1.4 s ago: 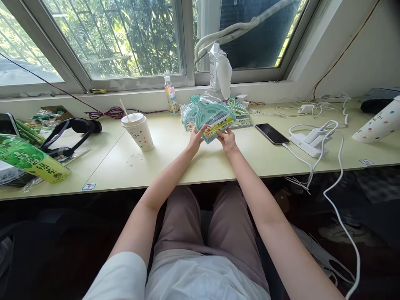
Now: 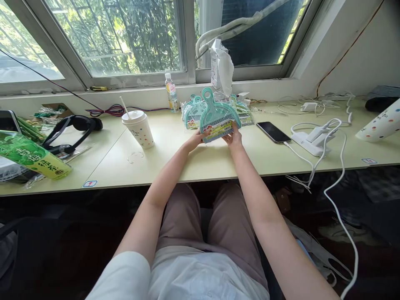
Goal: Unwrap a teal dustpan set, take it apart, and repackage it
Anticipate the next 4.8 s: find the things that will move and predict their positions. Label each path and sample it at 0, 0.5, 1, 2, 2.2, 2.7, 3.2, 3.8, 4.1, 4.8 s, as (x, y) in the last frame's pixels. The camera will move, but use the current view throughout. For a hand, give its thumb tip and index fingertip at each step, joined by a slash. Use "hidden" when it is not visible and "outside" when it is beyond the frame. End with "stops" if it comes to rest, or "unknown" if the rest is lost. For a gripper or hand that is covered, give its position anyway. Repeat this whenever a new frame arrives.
teal dustpan and brush set: (218, 118) (218, 118) (215, 117) (217, 117) (218, 116) (217, 116) (201, 114) (201, 125) (205, 129) (216, 126)
left hand: (211, 132)/(211, 127) (210, 131)/(210, 126) (208, 127)/(209, 123) (210, 127)/(211, 123) (210, 130)/(210, 123) (208, 128)/(203, 120) (190, 122)/(192, 122) (190, 125)/(198, 129) (197, 135)/(200, 134) (205, 134)/(206, 127)
right hand: (233, 120)/(229, 125) (233, 119)/(228, 124) (220, 126)/(224, 124) (224, 129)/(226, 122) (224, 129)/(226, 124) (222, 126)/(225, 124) (221, 130)/(225, 116) (218, 130)/(215, 127) (221, 128)/(219, 128) (228, 130)/(227, 125)

